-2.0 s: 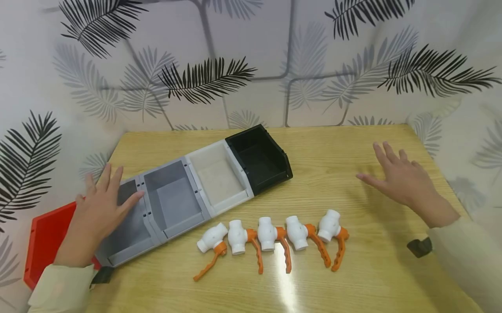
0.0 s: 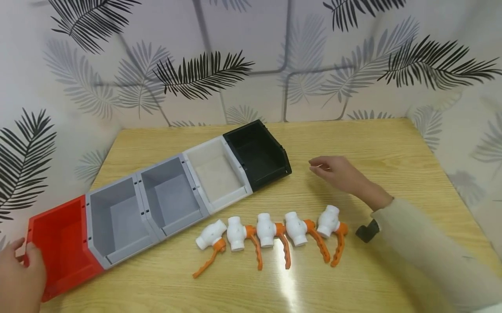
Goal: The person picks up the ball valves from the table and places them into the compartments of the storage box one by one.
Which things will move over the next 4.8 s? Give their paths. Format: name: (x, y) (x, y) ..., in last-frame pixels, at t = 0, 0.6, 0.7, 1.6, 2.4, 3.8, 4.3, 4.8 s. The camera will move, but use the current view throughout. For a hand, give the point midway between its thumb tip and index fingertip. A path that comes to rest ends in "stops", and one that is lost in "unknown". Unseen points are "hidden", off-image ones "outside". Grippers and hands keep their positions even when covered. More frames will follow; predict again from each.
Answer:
multicolored five-compartment storage box: (171, 195) (171, 195) (171, 194) (174, 194) (204, 180) (256, 161) (258, 152) (257, 146)
left hand: (41, 236) (41, 242) (42, 241) (46, 238) (90, 203) (153, 156) (158, 147) (160, 140)
right hand: (307, 165) (288, 160) (286, 159) (288, 160) (315, 162) (370, 171) (368, 161) (365, 157)

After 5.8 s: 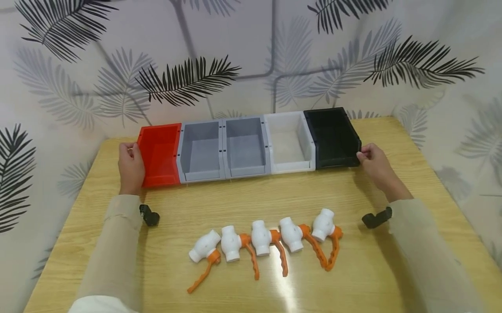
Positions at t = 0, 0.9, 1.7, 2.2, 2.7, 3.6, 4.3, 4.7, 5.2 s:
white ball valve with orange handle: (328, 229) (328, 229) (328, 229) (328, 229) (328, 229) (331, 228) (330, 226) (331, 224) (339, 207)
left hand: (146, 145) (146, 145) (144, 136) stops
right hand: (352, 153) (352, 153) (350, 209) (343, 242) (333, 240) (335, 234) (334, 229) (334, 228) (341, 212)

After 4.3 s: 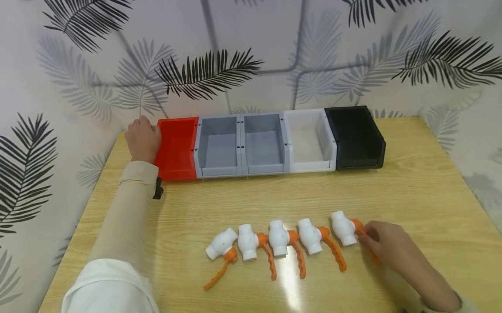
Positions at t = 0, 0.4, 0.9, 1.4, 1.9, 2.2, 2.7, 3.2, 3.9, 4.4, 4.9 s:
white ball valve with orange handle: (349, 229) (350, 227) (360, 210) (373, 185) (368, 161) (365, 148) (355, 132) (350, 129) (345, 134) stops
right hand: (353, 232) (353, 231) (362, 215) (375, 194) (369, 171) (365, 159) (356, 143) (351, 139) (345, 146) stops

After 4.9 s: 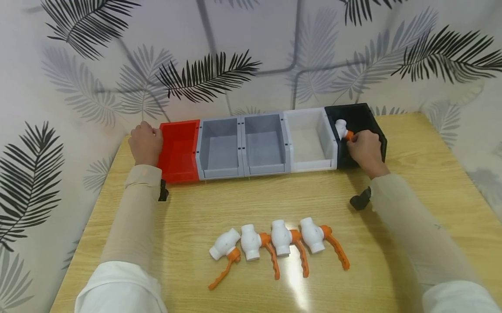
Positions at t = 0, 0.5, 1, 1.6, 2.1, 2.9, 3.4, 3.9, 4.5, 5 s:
right hand: (345, 144) (345, 142) (344, 145) (344, 145) (343, 143) (352, 185) (342, 211) (335, 234) (329, 239) (327, 237)

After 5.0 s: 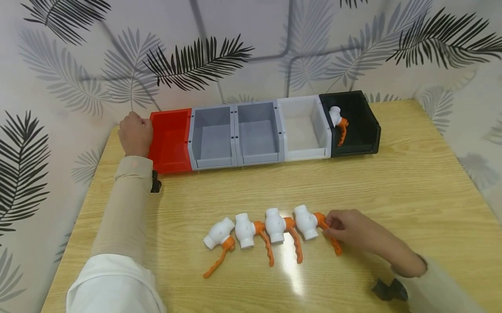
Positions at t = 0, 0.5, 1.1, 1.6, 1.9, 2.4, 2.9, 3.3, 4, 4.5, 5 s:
white ball valve with orange handle: (313, 222) (313, 222) (313, 222) (313, 220) (312, 219) (313, 219) (313, 215) (314, 204) (312, 188) (312, 172) (307, 153)
right hand: (321, 224) (321, 224) (321, 224) (319, 225) (319, 224) (318, 225) (320, 221) (320, 210) (319, 196) (318, 181) (312, 165)

